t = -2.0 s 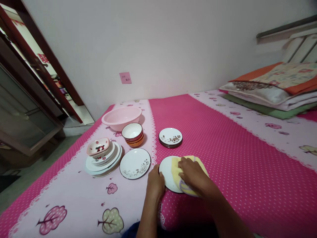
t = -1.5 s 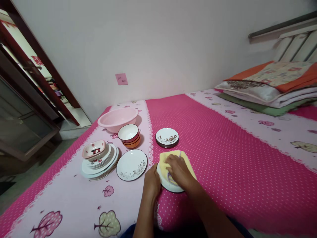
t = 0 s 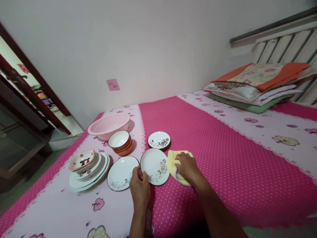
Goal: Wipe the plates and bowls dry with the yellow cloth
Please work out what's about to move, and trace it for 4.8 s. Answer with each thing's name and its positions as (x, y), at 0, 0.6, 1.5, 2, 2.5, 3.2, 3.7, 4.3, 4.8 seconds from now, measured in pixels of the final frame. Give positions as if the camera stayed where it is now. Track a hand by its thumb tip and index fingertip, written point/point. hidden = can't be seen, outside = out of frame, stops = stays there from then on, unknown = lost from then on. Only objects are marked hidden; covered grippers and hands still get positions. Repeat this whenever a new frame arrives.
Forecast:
white floral plate with dark rim: (155, 167) (149, 152) (154, 139) (157, 137) stops
left hand: (146, 171)/(144, 168) (140, 163)/(139, 161) (142, 138)/(142, 139) (146, 135)/(146, 136) (148, 133)/(147, 134) unknown
right hand: (178, 163)/(176, 160) (175, 163)/(173, 160) (174, 163)/(172, 159) (173, 163)/(171, 159) (173, 163)/(172, 159) (174, 163)/(172, 159) (174, 162)/(172, 159) (186, 154)/(188, 155) (181, 154)/(178, 150)

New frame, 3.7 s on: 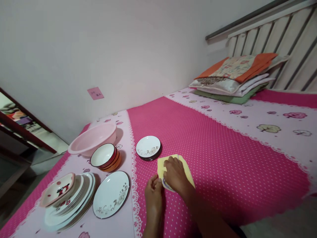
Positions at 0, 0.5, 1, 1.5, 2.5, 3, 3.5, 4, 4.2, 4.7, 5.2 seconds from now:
yellow cloth: (174, 172) (176, 176) (175, 177) (174, 179) (173, 175) (172, 173) (174, 178) (172, 176) (172, 177) stops
left hand: (163, 178)/(159, 175) (170, 180)/(167, 175) (163, 183)/(159, 170) (162, 179)/(156, 173) (162, 195)/(167, 190) (165, 195)/(170, 187) (169, 194)/(175, 184) (166, 195)/(173, 191) (162, 193)/(165, 184) (168, 191)/(171, 190) (168, 192)/(172, 191)
right hand: (167, 171)/(165, 167) (178, 159)/(180, 161) (172, 161)/(170, 157) (167, 163)/(163, 155) (174, 182)/(169, 179) (167, 187)/(163, 186) (176, 176)/(172, 179) (171, 181)/(164, 184) (172, 182)/(164, 183) (170, 172)/(171, 172) (178, 172)/(176, 169)

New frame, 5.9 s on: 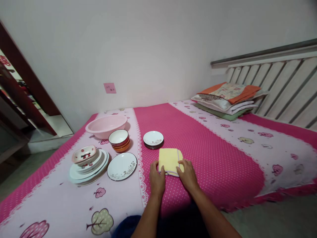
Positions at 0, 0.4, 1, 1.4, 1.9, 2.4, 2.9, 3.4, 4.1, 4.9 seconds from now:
yellow cloth: (170, 161) (170, 161) (169, 161) (169, 162) (169, 162) (169, 162) (170, 163) (170, 162) (171, 162) (181, 159)
white floral plate with dark rim: (122, 167) (122, 167) (122, 167) (122, 167) (121, 166) (122, 167) (123, 168) (135, 159) (141, 156) (142, 157)
left hand: (161, 166)/(160, 162) (153, 170)/(152, 167) (122, 185)/(121, 183) (118, 180)/(119, 177) (118, 171)/(118, 171) (118, 172)/(119, 171) (121, 176)/(117, 172) (133, 168)/(130, 163) (139, 161)/(135, 156) (126, 156)/(134, 151)
right hand: (178, 166)/(177, 162) (177, 166)/(177, 163) (178, 166)/(177, 163) (178, 166)/(176, 163) (178, 166)/(176, 163) (180, 166)/(177, 163) (180, 166)/(178, 164) (181, 163)/(179, 165) (175, 177)/(165, 165) (180, 158)/(181, 156)

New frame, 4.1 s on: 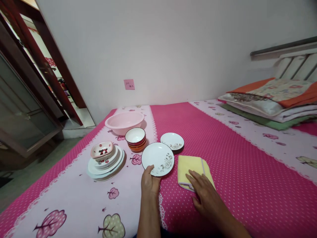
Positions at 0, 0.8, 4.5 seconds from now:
yellow cloth: (194, 173) (210, 174) (166, 172)
white floral plate with dark rim: (158, 159) (160, 161) (165, 162)
left hand: (155, 165)/(151, 157) (142, 157)/(150, 152) (151, 157)/(167, 155)
right hand: (198, 192)/(186, 175) (209, 172)/(209, 169) (169, 176)/(165, 184)

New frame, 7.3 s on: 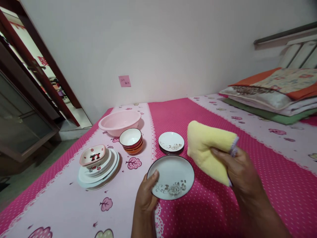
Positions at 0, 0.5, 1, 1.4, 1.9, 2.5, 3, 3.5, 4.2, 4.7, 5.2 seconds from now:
yellow cloth: (211, 151) (187, 171) (190, 163) (169, 179) (185, 177) (172, 175) (185, 176) (175, 170) (164, 162) (156, 168) (156, 168)
white floral plate with dark rim: (171, 177) (179, 188) (162, 172) (148, 161) (159, 182) (152, 167) (159, 180) (151, 169) (148, 168) (141, 173) hidden
left hand: (159, 170)/(162, 166) (170, 180)/(173, 175) (149, 165)/(151, 159) (139, 165)/(142, 160) (143, 167)/(141, 162) (137, 167)/(135, 164) (147, 165)/(145, 162) (135, 165)/(134, 162) (132, 163)/(144, 160) (120, 171)/(135, 158) unknown
right hand: (208, 148)/(206, 141) (191, 182)/(174, 166) (179, 165)/(177, 158) (161, 168)/(160, 162) (174, 174)/(171, 167) (163, 165)/(163, 162) (174, 173)/(170, 166) unknown

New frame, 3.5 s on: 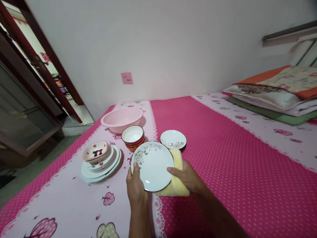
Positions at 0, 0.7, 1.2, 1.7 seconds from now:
yellow cloth: (177, 167) (166, 160) (158, 165) (158, 165)
white floral plate with dark rim: (153, 166) (150, 165) (143, 170) hidden
left hand: (137, 162)/(136, 159) (134, 160)/(145, 157) (122, 167)/(137, 155) unknown

